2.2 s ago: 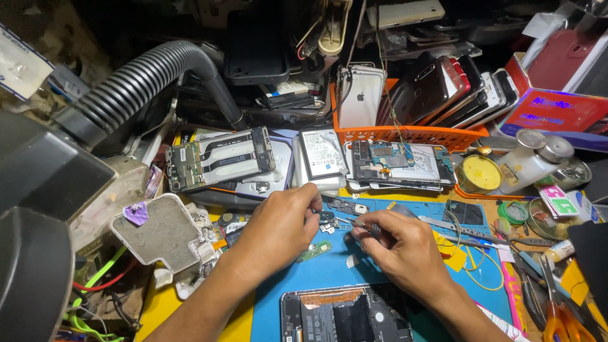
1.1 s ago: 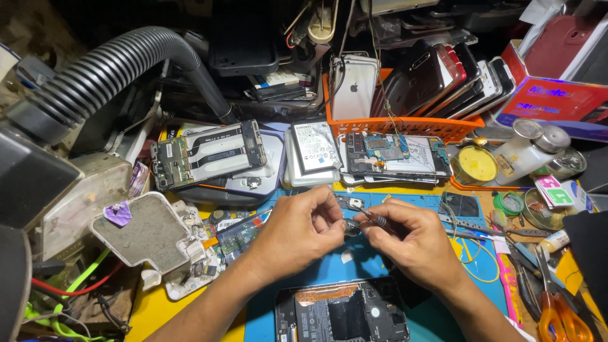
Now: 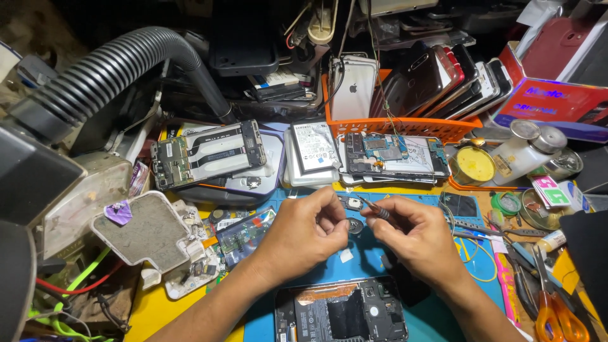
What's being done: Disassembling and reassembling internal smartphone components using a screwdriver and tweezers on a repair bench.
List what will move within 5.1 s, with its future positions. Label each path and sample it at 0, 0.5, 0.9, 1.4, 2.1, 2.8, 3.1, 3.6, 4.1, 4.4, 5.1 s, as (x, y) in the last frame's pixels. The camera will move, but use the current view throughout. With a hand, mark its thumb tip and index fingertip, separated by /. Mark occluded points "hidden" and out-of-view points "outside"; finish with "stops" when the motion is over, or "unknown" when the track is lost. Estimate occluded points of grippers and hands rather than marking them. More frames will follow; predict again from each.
precision screwdriver with dark red handle: (388, 217) (379, 227) (381, 230) (384, 223) (376, 233) (367, 251) (376, 233) (383, 244) (381, 242) (388, 237) (391, 238)
left hand: (345, 227)/(338, 226) (340, 233)/(338, 228) (339, 235)/(339, 228) (343, 224)/(336, 223) (343, 238)/(339, 226) (309, 208)/(312, 203) (310, 202)/(307, 198) (316, 205)/(313, 202) (320, 234)/(329, 225) (329, 241)/(334, 237) (327, 238)/(329, 241)
right hand: (371, 222)/(364, 216) (363, 229)/(361, 221) (366, 236)/(361, 227) (360, 228)/(363, 221) (363, 238)/(360, 230) (350, 258)/(341, 247) (361, 244)/(358, 223) (368, 252)/(369, 243) (365, 250)/(365, 243) (369, 245)/(370, 237) (366, 244)/(368, 238)

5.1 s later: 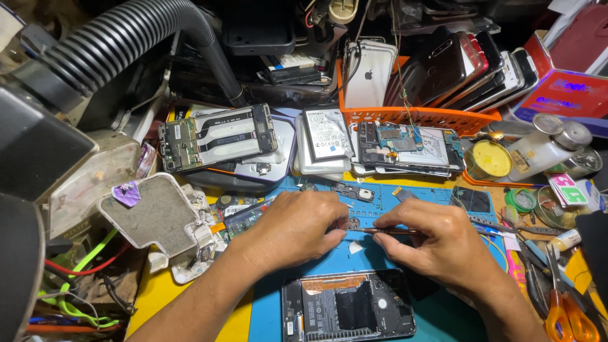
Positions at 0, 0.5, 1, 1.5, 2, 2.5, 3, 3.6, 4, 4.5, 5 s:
precision screwdriver with dark red handle: (403, 232) (405, 231) (414, 202) (379, 221) (378, 222) (440, 187) (436, 223) (433, 217) (420, 222) (418, 224) (414, 228)
left hand: (335, 230)/(337, 232) (336, 226)/(332, 226) (319, 202)/(317, 206) (311, 206)/(314, 199) (334, 216)/(322, 207) (327, 214)/(328, 198) (338, 216)/(327, 203) (356, 226)/(355, 203) (365, 221)/(362, 218) (363, 225)/(359, 219) (351, 220)/(344, 220)
right hand: (376, 237)/(378, 231) (379, 238)/(381, 229) (401, 205)/(398, 194) (354, 227)/(358, 214) (355, 228)/(358, 219) (430, 194)/(426, 169) (418, 228)/(407, 220) (412, 222)/(403, 212) (397, 225)/(391, 218) (395, 230)/(389, 221) (389, 235)/(383, 226)

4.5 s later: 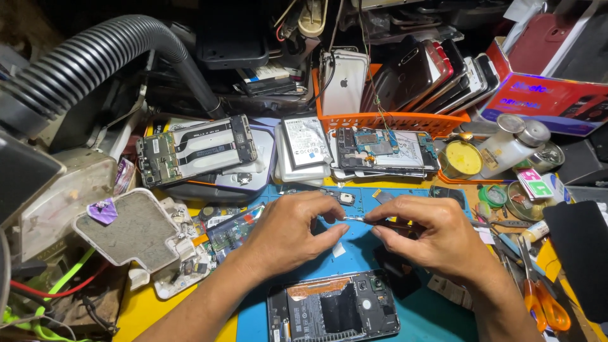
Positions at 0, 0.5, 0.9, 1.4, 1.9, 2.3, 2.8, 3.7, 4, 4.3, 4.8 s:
precision screwdriver with dark red handle: (395, 224) (392, 229) (394, 230) (401, 235) (390, 228) (450, 284) (431, 304) (425, 305) (420, 301) (420, 301) (426, 303)
left hand: (344, 228)/(340, 222) (333, 224)/(326, 224) (334, 225)/(326, 224) (336, 234)/(332, 230) (357, 245)/(354, 244) (369, 266)/(360, 252) (359, 288)/(342, 263) stops
right hand: (375, 231)/(368, 222) (369, 236)/(362, 228) (370, 237)/(362, 229) (386, 240)/(370, 216) (382, 237)/(407, 197) (438, 291)/(476, 254) (414, 312)/(445, 279) (405, 310)/(426, 278) (401, 314)/(422, 269) (402, 309)/(424, 267) (404, 303)/(426, 271)

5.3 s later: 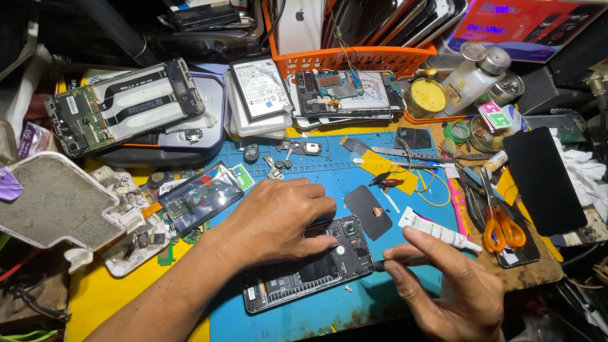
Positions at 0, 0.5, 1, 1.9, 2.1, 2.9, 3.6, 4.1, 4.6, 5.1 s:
precision screwdriver with dark red handle: (405, 262) (397, 273) (394, 269) (397, 266) (395, 268) (395, 270) (398, 264) (398, 218) (386, 211) (371, 213)
left hand: (332, 242)/(315, 222) (332, 242)/(314, 221) (333, 242)/(313, 222) (332, 242)/(313, 222) (330, 232)/(317, 221) (327, 231)/(314, 222) (327, 232)/(315, 222) (342, 229)/(339, 224) (320, 214)/(321, 216) (324, 221)/(310, 211)
right hand: (388, 261)/(409, 230) (369, 266)/(391, 246) (383, 282)/(397, 232) (373, 267)/(397, 234) (383, 280)/(392, 243) (374, 273)/(392, 248) (391, 273)/(410, 235) (398, 227)/(435, 193) (385, 219)/(410, 183) (358, 217)/(377, 188)

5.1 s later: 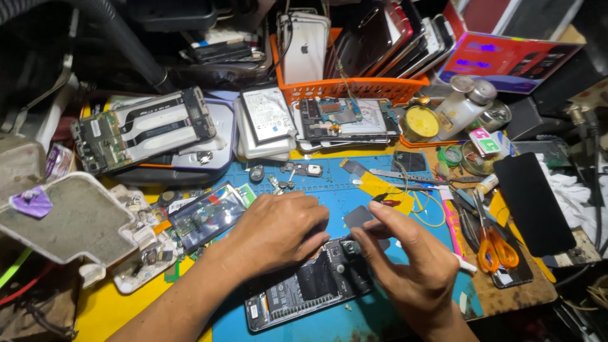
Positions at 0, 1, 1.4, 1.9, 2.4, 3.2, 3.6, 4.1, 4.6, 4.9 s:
precision screwdriver with dark red handle: (371, 231) (378, 226) (378, 224) (372, 222) (374, 222) (374, 230) (376, 220) (376, 220) (405, 208) (392, 187)
left hand: (325, 239)/(311, 229) (330, 247)/(329, 233) (329, 247)/(336, 230) (322, 240)/(332, 230) (326, 238)/(333, 228) (302, 189)/(303, 179) (306, 212)/(302, 182) (305, 208)/(296, 190) (307, 209)/(296, 199) (307, 206)/(296, 197)
right hand: (358, 234)/(376, 207) (363, 233)/(367, 203) (362, 224)/(371, 201) (371, 226)/(375, 196) (376, 228)/(387, 197) (361, 227)/(378, 198) (361, 231)/(379, 194) (362, 229)/(377, 196) (410, 201)/(427, 154) (370, 186)/(363, 174)

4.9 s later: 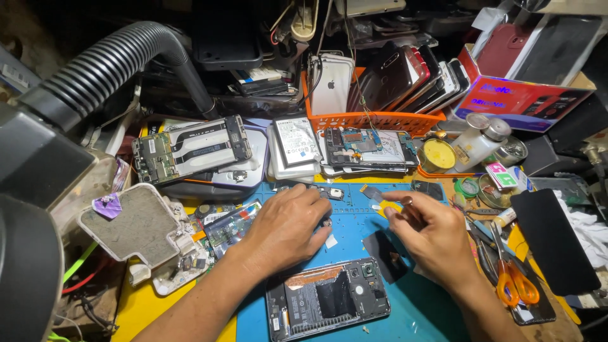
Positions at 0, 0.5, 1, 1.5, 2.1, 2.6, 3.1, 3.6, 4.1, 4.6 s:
precision screwdriver with dark red handle: (410, 215) (366, 190) (364, 189) (355, 202) (364, 213) (398, 194) (379, 202) (387, 205) (388, 208) (388, 210)
left hand: (329, 228)/(319, 219) (330, 227)/(334, 206) (326, 229)/(334, 201) (324, 228)/(334, 198) (323, 224)/(333, 201) (322, 226)/(333, 202) (325, 228)/(334, 203) (344, 231)/(339, 220) (342, 228)/(334, 227) (339, 228)/(333, 227)
right hand: (389, 213)/(383, 201) (347, 194)/(346, 191) (352, 190)/(350, 187) (348, 201)/(349, 199) (356, 214)/(350, 211) (389, 189)/(373, 181) (367, 200)/(376, 190) (393, 195)/(402, 191) (390, 200)/(399, 197) (389, 203)/(399, 198)

